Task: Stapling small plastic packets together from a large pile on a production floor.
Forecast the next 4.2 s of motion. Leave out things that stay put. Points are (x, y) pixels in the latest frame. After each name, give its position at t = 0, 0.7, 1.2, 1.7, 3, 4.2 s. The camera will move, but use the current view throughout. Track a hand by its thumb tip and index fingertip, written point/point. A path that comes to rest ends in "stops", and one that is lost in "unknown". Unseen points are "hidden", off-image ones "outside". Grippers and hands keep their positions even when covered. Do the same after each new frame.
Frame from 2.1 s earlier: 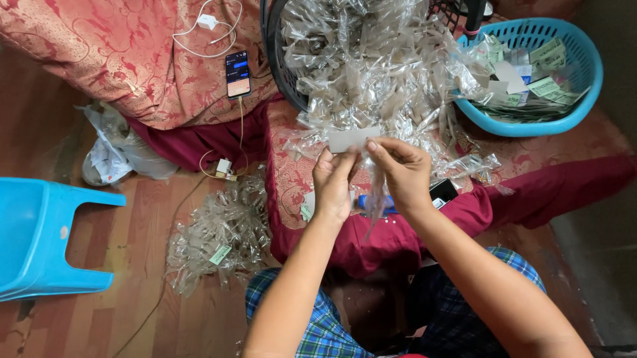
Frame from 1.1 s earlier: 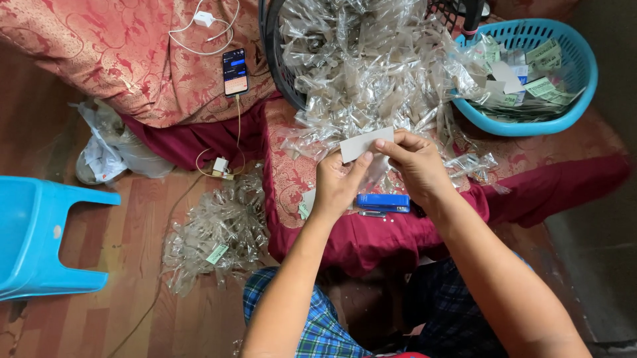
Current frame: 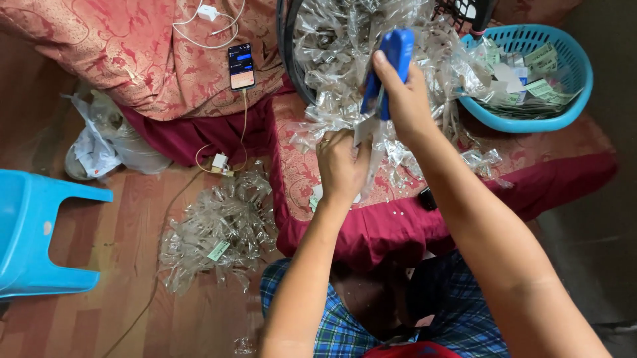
blue stapler: (391, 68) (389, 98) (396, 187) stops
bunch of clear packets with label card: (368, 144) (363, 142) (351, 150) hidden hidden hidden
bunch of clear plastic packets: hidden hidden hidden (458, 163) (404, 133) (390, 151)
left hand: (371, 135)/(366, 139) (361, 131)/(361, 135) (355, 155)/(343, 160) (379, 157)/(372, 144) (399, 142)/(405, 145) (375, 132)/(394, 123)
right hand: (375, 59)/(370, 76) (387, 71)/(373, 92) (398, 164)/(395, 151) (468, 157)/(464, 157) (416, 111)/(409, 110) (396, 129)/(396, 128)

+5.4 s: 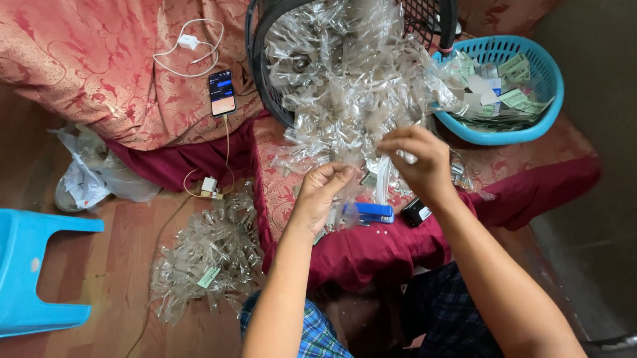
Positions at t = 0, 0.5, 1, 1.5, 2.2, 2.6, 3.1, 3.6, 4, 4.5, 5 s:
bunch of clear plastic packets: (346, 189) (361, 174) (383, 172) (357, 178) (361, 191) (344, 171) (342, 178) (357, 171) (386, 165) (394, 166) (393, 168)
left hand: (352, 165)/(355, 167) (374, 181)/(374, 183) (380, 183)/(384, 184) (347, 160)/(354, 163) (359, 165)/(366, 170) (344, 157)/(349, 164) (339, 158)/(344, 167) (359, 163)/(360, 171) (391, 176)/(392, 181) (396, 178)/(397, 181) (395, 179)/(395, 181)
right hand: (383, 148)/(375, 146) (361, 164)/(362, 162) (384, 138)/(389, 134) (362, 160)/(363, 157) (359, 155)/(359, 150) (399, 142)/(403, 135) (385, 143)/(391, 142) (354, 180)/(356, 179) (386, 141)/(392, 124) (385, 141)/(400, 135) (387, 140)/(394, 138)

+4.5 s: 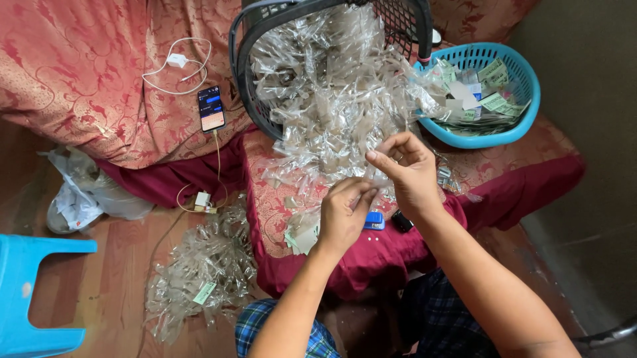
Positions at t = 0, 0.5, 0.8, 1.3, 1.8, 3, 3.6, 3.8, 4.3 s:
bunch of clear plastic packets: (376, 177) (376, 179) (344, 187) (354, 191) (346, 193) (333, 191) (372, 181) (374, 181) (345, 188)
left hand: (379, 189)/(381, 191) (378, 190)/(379, 191) (337, 171)/(343, 175) (348, 169)/(354, 173) (346, 169)/(351, 176) (333, 178)/(334, 180) (370, 192)/(372, 194) (369, 191)/(372, 193) (337, 171)/(343, 174)
right hand: (366, 153)/(381, 147) (369, 152)/(375, 149) (366, 154)/(367, 151) (343, 165)/(344, 161) (375, 133)/(378, 130) (343, 196)/(344, 200) (367, 147)/(374, 141) (370, 143)/(373, 140) (333, 174)/(341, 144)

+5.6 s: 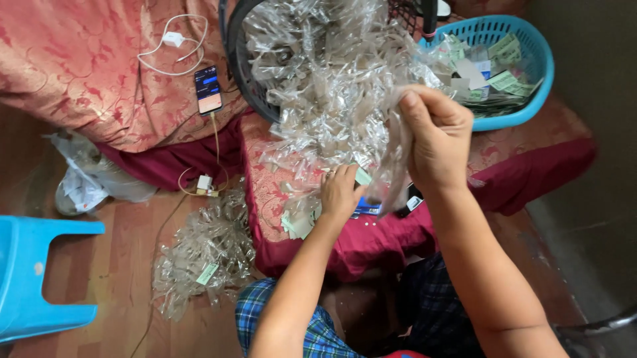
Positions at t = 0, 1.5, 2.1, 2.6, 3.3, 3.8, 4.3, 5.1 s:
blue stapler: (366, 206) (366, 206) (366, 206) (358, 203) (301, 120) (302, 126) (362, 208) (365, 205)
bunch of clear plastic packets: (394, 149) (335, 172) (328, 181) (284, 161) (316, 178) (319, 185) (289, 171) hidden
small white and green label card: (362, 177) (324, 134) (326, 145) (275, 136) (308, 149) (310, 153) (289, 155) hidden
left hand: (364, 189)/(357, 169) (319, 148)/(316, 137) (326, 156)/(324, 167) (277, 147)/(274, 162) (310, 154)/(308, 168) (316, 158)/(298, 173) (286, 156)/(282, 163) (327, 162)/(322, 155)
right hand: (408, 92)/(405, 89) (330, 141)/(373, 93) (326, 148)/(328, 141) (357, 207)/(364, 193) (296, 95)/(305, 120) (318, 83)/(307, 128) (337, 194)/(354, 188) (373, 109)/(382, 101)

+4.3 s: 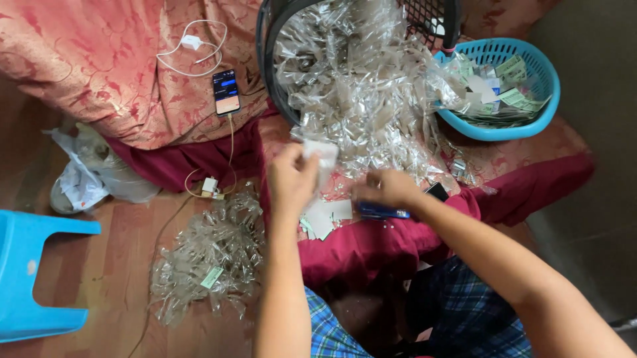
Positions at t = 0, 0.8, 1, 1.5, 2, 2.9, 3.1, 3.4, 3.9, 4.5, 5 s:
bunch of clear plastic packets: hidden hidden hidden hidden hidden (357, 153) (372, 150) (381, 159) (396, 171) (373, 181) (374, 167)
left hand: (317, 152)/(311, 159) (357, 160)/(351, 153) (352, 156)/(348, 152) (343, 158)/(339, 153) (343, 158)/(338, 154) (349, 145)/(352, 137) (384, 169)/(381, 150) (381, 163)/(382, 165) (397, 175)/(397, 176) (369, 153)/(344, 119) (367, 156)/(340, 117)
right hand: (355, 195)/(370, 190) (389, 116)/(397, 109) (408, 82)/(414, 74) (378, 153)/(393, 124) (391, 146)/(399, 142) (377, 149)/(384, 151) (375, 147)/(380, 155) (384, 130)/(376, 140) (378, 140)/(383, 137) (368, 147)/(379, 117) (375, 138)/(375, 135)

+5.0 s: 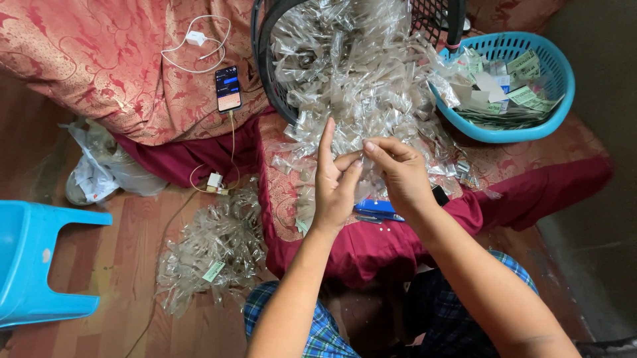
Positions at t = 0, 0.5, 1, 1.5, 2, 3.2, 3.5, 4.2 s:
bunch of clear plastic packets: (364, 174) (353, 171) (337, 166) (366, 164) (390, 182) (361, 177) stops
left hand: (357, 162)/(330, 122) (348, 148)/(356, 151) (346, 145)/(352, 147) (370, 158)/(376, 161) (399, 171)/(399, 175) (353, 149)/(358, 149) (350, 148)/(356, 148) (355, 149)/(365, 162)
right hand: (365, 145)/(366, 140) (374, 121)/(380, 119) (380, 82)/(385, 82) (381, 107)/(384, 110) (406, 106)/(408, 103) (389, 123)/(394, 117) (361, 156)/(364, 138) (365, 139)/(367, 136)

